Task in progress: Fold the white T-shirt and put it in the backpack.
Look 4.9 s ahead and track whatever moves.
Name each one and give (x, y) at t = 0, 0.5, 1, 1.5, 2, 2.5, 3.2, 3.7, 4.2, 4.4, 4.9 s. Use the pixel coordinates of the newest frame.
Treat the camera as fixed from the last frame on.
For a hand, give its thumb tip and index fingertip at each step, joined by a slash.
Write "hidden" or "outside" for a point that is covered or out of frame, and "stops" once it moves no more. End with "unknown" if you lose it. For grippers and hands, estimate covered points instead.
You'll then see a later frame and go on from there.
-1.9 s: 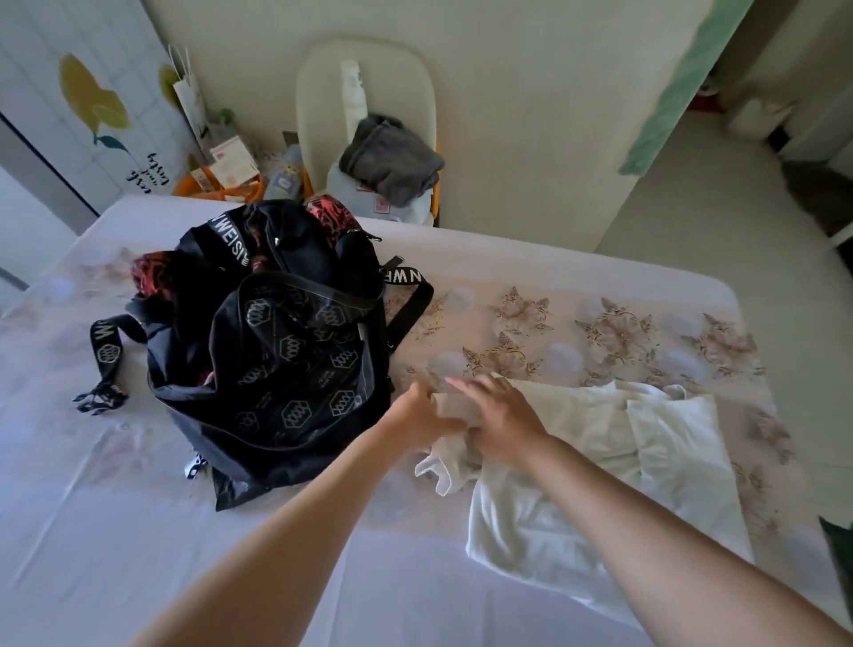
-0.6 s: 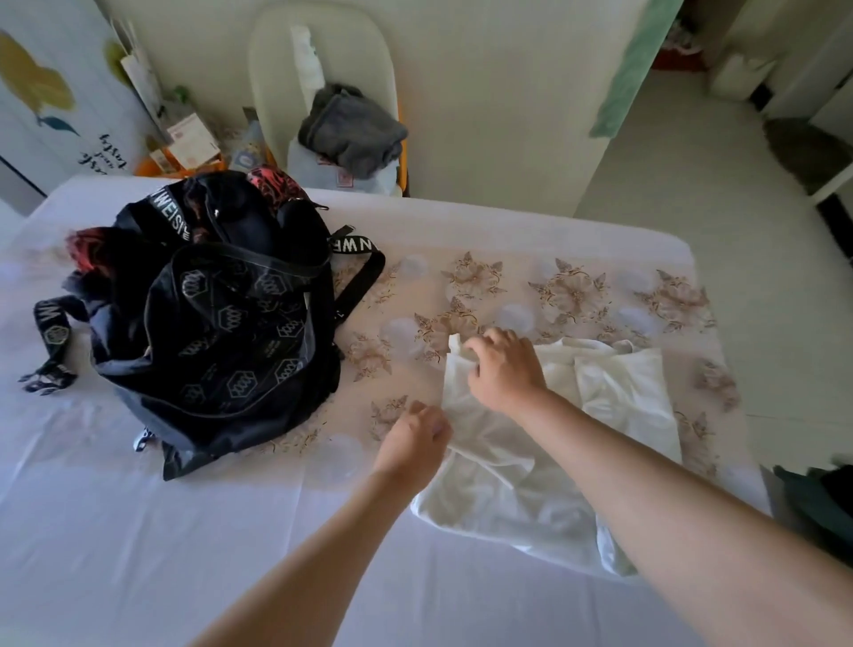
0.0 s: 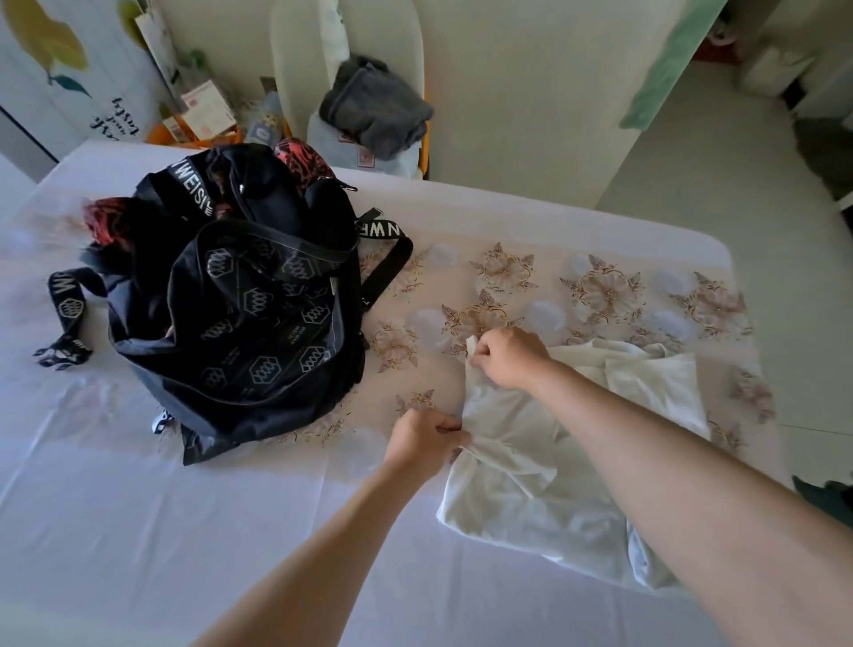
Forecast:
white T-shirt: (566, 460) (557, 463) (635, 480) (660, 481) (675, 479) (665, 472) (653, 492) (622, 416) (617, 406) (625, 409) (626, 420)
left hand: (464, 441)/(462, 443) (451, 435)/(443, 446) (594, 437)/(578, 421) (665, 494)/(631, 455) (692, 587)/(729, 588) (653, 537)/(658, 477) (587, 376)/(581, 374) (508, 353)/(504, 347) (516, 424)/(524, 418) (491, 399)/(500, 402) (585, 389)/(597, 381)
right hand: (473, 356)/(487, 370) (476, 375)/(447, 376) (627, 365)/(616, 369) (707, 475)/(684, 452) (739, 557)/(744, 561) (697, 512)/(698, 520) (691, 421)/(697, 431) (621, 476)/(634, 408) (695, 456)/(710, 473) (750, 470)/(748, 498) (696, 425)/(678, 392)

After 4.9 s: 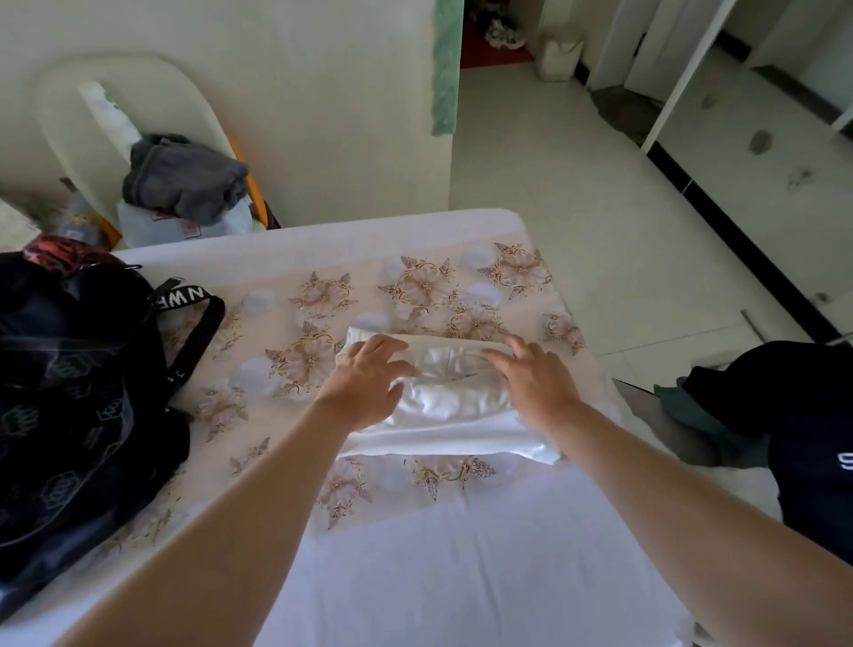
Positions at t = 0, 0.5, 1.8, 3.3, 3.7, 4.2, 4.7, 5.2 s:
white T-shirt: (450, 398) (455, 392) (421, 407) (423, 397) (436, 426) (434, 400) (440, 398) (429, 400)
left hand: (400, 383)/(413, 372) (384, 341)/(389, 332) (434, 493)/(434, 438) (378, 444)/(397, 415) (380, 431)/(391, 433) (366, 385)/(349, 363) (420, 393)/(390, 356) (388, 437)/(372, 426)
right hand: (511, 379)/(489, 355) (533, 359)/(527, 336) (491, 503)/(457, 454) (497, 413)/(452, 389) (489, 414)/(488, 412) (481, 353)/(486, 364) (489, 349)/(495, 364) (489, 419)/(502, 429)

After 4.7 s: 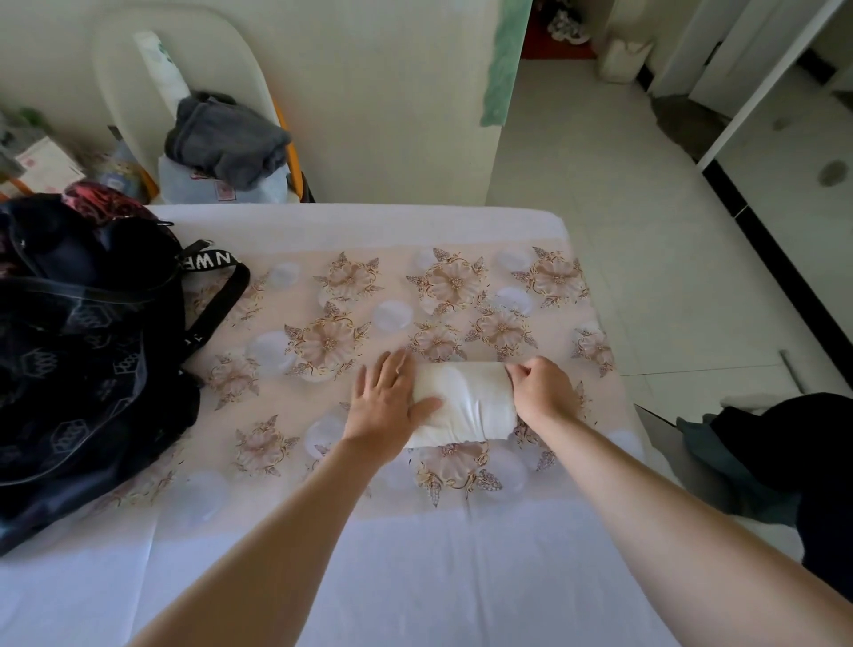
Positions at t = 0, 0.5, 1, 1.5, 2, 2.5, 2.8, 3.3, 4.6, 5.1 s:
white T-shirt: (456, 402) (444, 402) (456, 405) (436, 414) (416, 452) (405, 467) (247, 423) outside (63, 393) (63, 393)
black backpack: (87, 360) (87, 360) (87, 360) (87, 360) (87, 360) (87, 360) (87, 360) (113, 361) (172, 381) (156, 372)
left hand: (436, 394)/(409, 350) (397, 434)/(382, 421) (414, 446)/(402, 387) (378, 430)/(401, 375) (408, 416)/(368, 415) (364, 447)/(366, 423) (186, 439)/(206, 396) outside outside outside
right hand: (514, 358)/(517, 374) (504, 432)/(516, 444) (498, 434)/(513, 386) (469, 437)/(470, 403) (428, 450)/(423, 406) (380, 487)/(373, 393) (234, 445)/(233, 392) outside (21, 343)/(1, 300) outside

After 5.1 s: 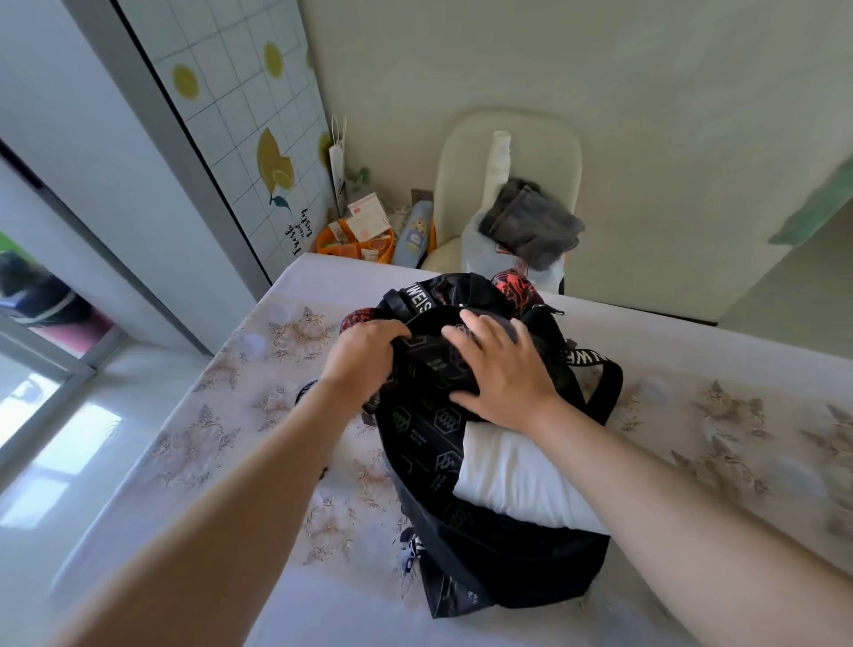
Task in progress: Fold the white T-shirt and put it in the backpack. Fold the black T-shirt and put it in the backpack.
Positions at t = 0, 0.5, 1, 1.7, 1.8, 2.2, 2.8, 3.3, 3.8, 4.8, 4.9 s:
white T-shirt: (526, 480) (526, 480) (521, 479) (456, 393) (451, 395) (417, 368) (412, 372) (411, 386) stops
black backpack: (473, 434) (485, 427) (481, 429) (484, 431) (483, 431) (482, 423) (469, 425) (456, 419) stops
left hand: (376, 338)/(402, 329) (431, 365)/(460, 328) (419, 329)/(472, 290) (403, 307)/(437, 261) (422, 300)/(445, 278) (410, 258)/(427, 249) (419, 305)/(436, 295) (720, 466)/(710, 442) outside unknown
right hand: (461, 386)/(457, 328) (513, 307)/(494, 286) (490, 461)/(496, 415) (451, 469)/(432, 391) (467, 445)/(445, 373) (431, 426)/(420, 367) (437, 390)/(427, 371) (744, 488)/(729, 486) outside unknown

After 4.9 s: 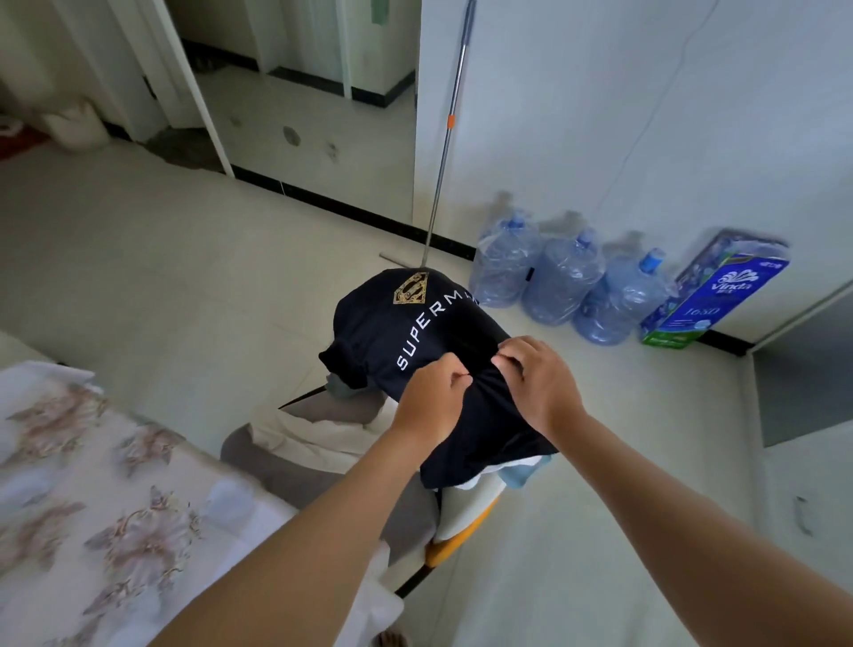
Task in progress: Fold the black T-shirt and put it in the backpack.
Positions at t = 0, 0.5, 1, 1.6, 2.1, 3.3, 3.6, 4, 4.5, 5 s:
black Superman T-shirt: (437, 363) (425, 352) hidden outside outside outside outside outside outside outside
left hand: (467, 376)/(464, 380) (417, 327)/(422, 313) outside outside outside outside outside outside outside outside
right hand: (495, 357)/(498, 355) (455, 312)/(468, 292) (103, 377)/(94, 374) outside outside outside outside outside outside outside

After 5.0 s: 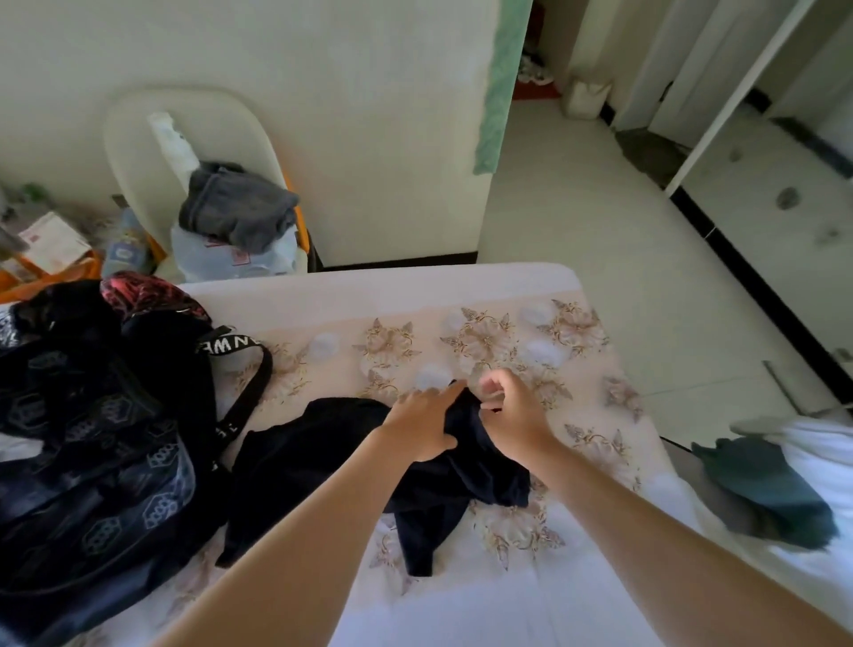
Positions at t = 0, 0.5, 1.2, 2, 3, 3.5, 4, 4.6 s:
black Superman T-shirt: (373, 460) (387, 464) (307, 465) (265, 595) (313, 533) (364, 431) (396, 417) (383, 421)
left hand: (452, 432)/(462, 378) (352, 406)/(376, 347) (258, 324)/(216, 338) outside/(34, 204) outside/(26, 153) (269, 264)/(274, 273) (362, 415)/(360, 380) (331, 512)/(335, 508)
right hand: (486, 408)/(477, 386) (446, 420)/(440, 420) (419, 347)/(417, 371) (477, 428)/(468, 360) (573, 202)/(560, 215) (499, 257)/(506, 285) (447, 439)/(446, 393) (455, 476)/(454, 482)

